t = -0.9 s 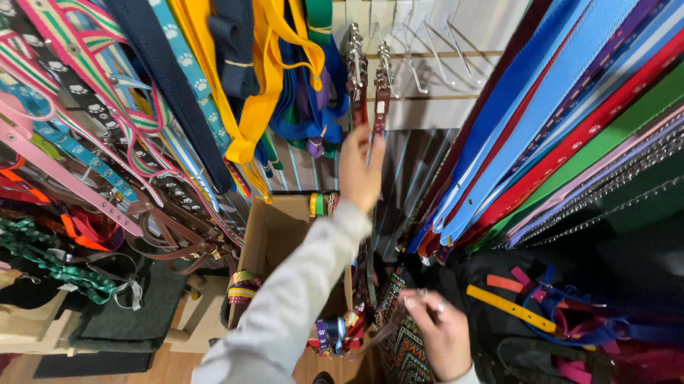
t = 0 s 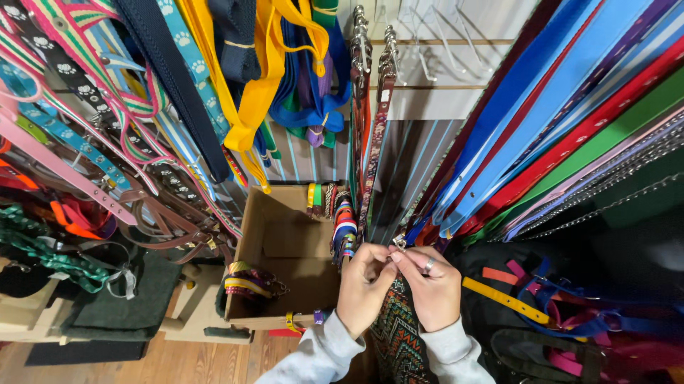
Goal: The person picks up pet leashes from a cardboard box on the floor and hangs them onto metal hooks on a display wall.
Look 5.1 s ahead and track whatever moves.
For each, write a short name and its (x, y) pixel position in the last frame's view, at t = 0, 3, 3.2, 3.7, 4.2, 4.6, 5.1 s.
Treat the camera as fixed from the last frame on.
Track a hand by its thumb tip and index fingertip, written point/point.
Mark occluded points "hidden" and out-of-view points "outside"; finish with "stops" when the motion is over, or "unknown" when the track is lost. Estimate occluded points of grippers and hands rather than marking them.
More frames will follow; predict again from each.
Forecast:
lilac patterned leash: (397, 254) (364, 167) stops
yellow multicolored patterned leash: hidden hidden hidden (347, 309) (362, 338) (372, 329) (366, 310)
left hand: (396, 263)/(391, 258) (359, 207)/(358, 201) (342, 254)/(344, 251) (325, 331)/(328, 327) (330, 295)/(356, 302) (344, 254)/(359, 259) (335, 221)/(346, 230)
right hand: (395, 258)/(394, 251) (373, 348)/(378, 359) (376, 350)/(369, 338) (350, 316)/(354, 316) (360, 326)/(353, 327) (387, 360)/(389, 371) (391, 368)/(387, 373)

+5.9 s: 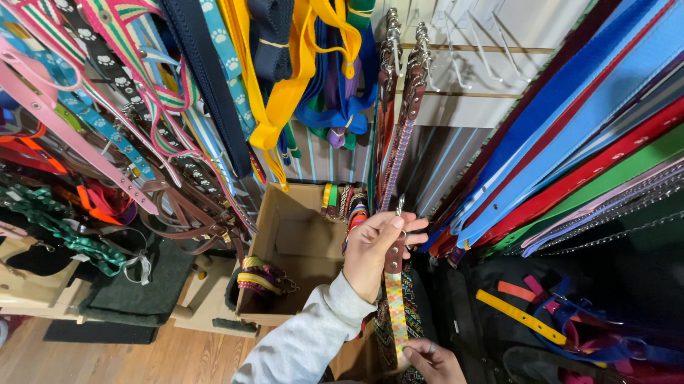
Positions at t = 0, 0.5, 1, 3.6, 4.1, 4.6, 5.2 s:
yellow multicolored patterned leash: (397, 309) (394, 275) (403, 253) (394, 184) (391, 171) stops
left hand: (401, 217)/(416, 221) (394, 217)/(415, 228) (422, 179)/(426, 194) (409, 117)/(402, 121) (383, 221)/(387, 218) (324, 303)/(332, 301) (339, 329)/(336, 323)
right hand: (407, 351)/(401, 346) (406, 351)/(398, 338) (411, 347)/(401, 337) (419, 339)/(408, 343) (409, 351)/(396, 360) (372, 328)/(368, 330) (341, 339)/(339, 330)

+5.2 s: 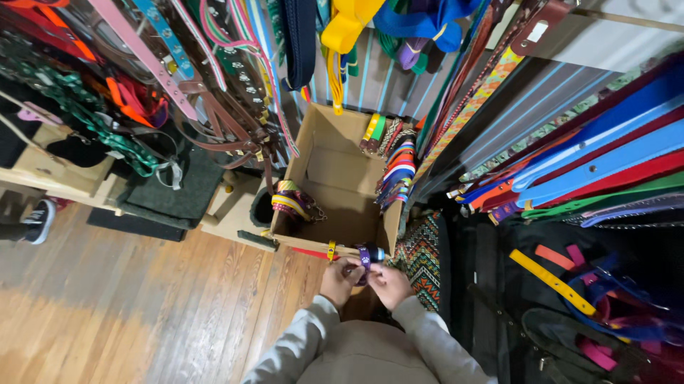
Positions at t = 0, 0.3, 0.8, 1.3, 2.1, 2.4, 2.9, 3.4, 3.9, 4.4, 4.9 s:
purple paw-print leash: (364, 259) (371, 285) (398, 287) (420, 276) (495, 162) (468, 159) (455, 157) (469, 110) stops
blue and pink patterned leash: hidden hidden hidden hidden hidden hidden hidden hidden (403, 203) (396, 216) (402, 253)
left hand: (364, 267)/(362, 261) (363, 257)/(380, 263) (374, 199)/(392, 205) (421, 176)/(438, 186) (609, 27)/(627, 50) outside/(595, 12) (534, 25)/(530, 58) (397, 200)/(398, 194) (363, 272)/(369, 276) (363, 270)/(370, 275) (373, 213)/(398, 218)
right hand: (365, 276)/(363, 268) (371, 301)/(366, 300) (414, 328)/(409, 328) (430, 323)/(425, 321) (443, 314)/(431, 300) (452, 317)/(435, 301) (444, 315)/(433, 301) (435, 309)/(423, 297) (398, 212)/(409, 195) (395, 224)/(401, 213) (424, 282)/(426, 268)

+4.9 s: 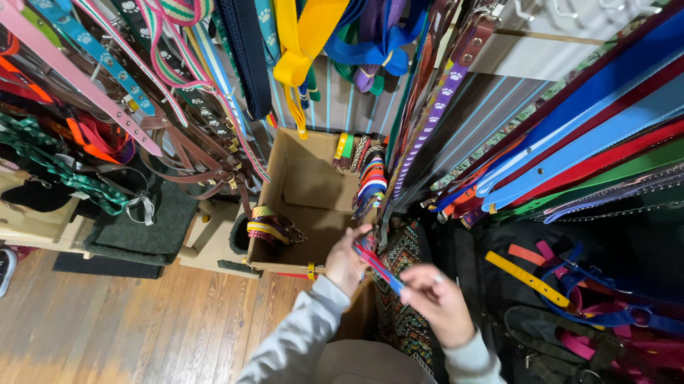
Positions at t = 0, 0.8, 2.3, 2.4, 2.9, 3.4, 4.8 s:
blue and pink patterned leash: (379, 267) (406, 270) (442, 185) (437, 188) (423, 162) (430, 128) (430, 128)
yellow leash with pale stripe: (267, 229) (267, 229) (267, 229) (267, 229) (267, 229) (267, 229) (246, 231)
left hand: (348, 230)/(373, 233) (403, 167)/(425, 180) (547, 51)/(550, 41) (530, 39)/(536, 35) (497, 17)/(498, 23) (416, 152)/(411, 143) (236, 242)/(240, 234)
right hand: (402, 293)/(402, 279) (422, 327)/(424, 322) (452, 327)/(444, 315) (458, 325)/(444, 315) (456, 330)/(446, 317) (436, 322)/(432, 316) (337, 330)/(330, 324)

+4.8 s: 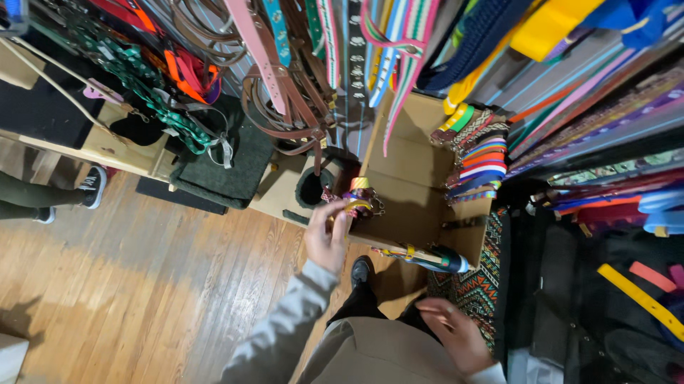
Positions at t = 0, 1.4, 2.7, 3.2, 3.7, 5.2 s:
yellow leash with pale stripe: (356, 205) (534, 353) outside outside outside outside
camouflage leash: (465, 223) hidden hidden hidden hidden (485, 211)
left hand: (343, 214)/(345, 204) (567, 280)/(571, 242) outside outside outside (473, 213)/(477, 205)
right hand: (427, 316)/(418, 307) outside (525, 326)/(515, 308) (500, 317)/(487, 299) (499, 328)/(490, 309) (513, 344)/(502, 326)

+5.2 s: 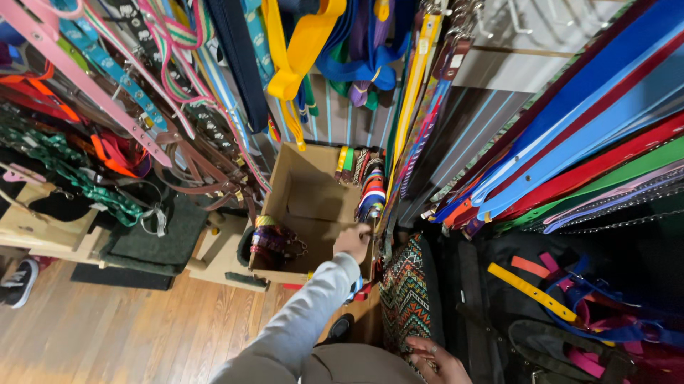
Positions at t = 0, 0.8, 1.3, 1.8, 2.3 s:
camouflage leash: (369, 231) (406, 279) (422, 287) (391, 257) (375, 287)
left hand: (367, 237)/(372, 230) (400, 280)/(403, 273) (372, 316)/(383, 313) (356, 270)/(365, 227) (337, 216)/(349, 224)
right hand: (414, 352)/(407, 338) (406, 286)/(404, 281) (470, 267)/(466, 257) (419, 295)/(413, 294) (408, 349)/(401, 350)

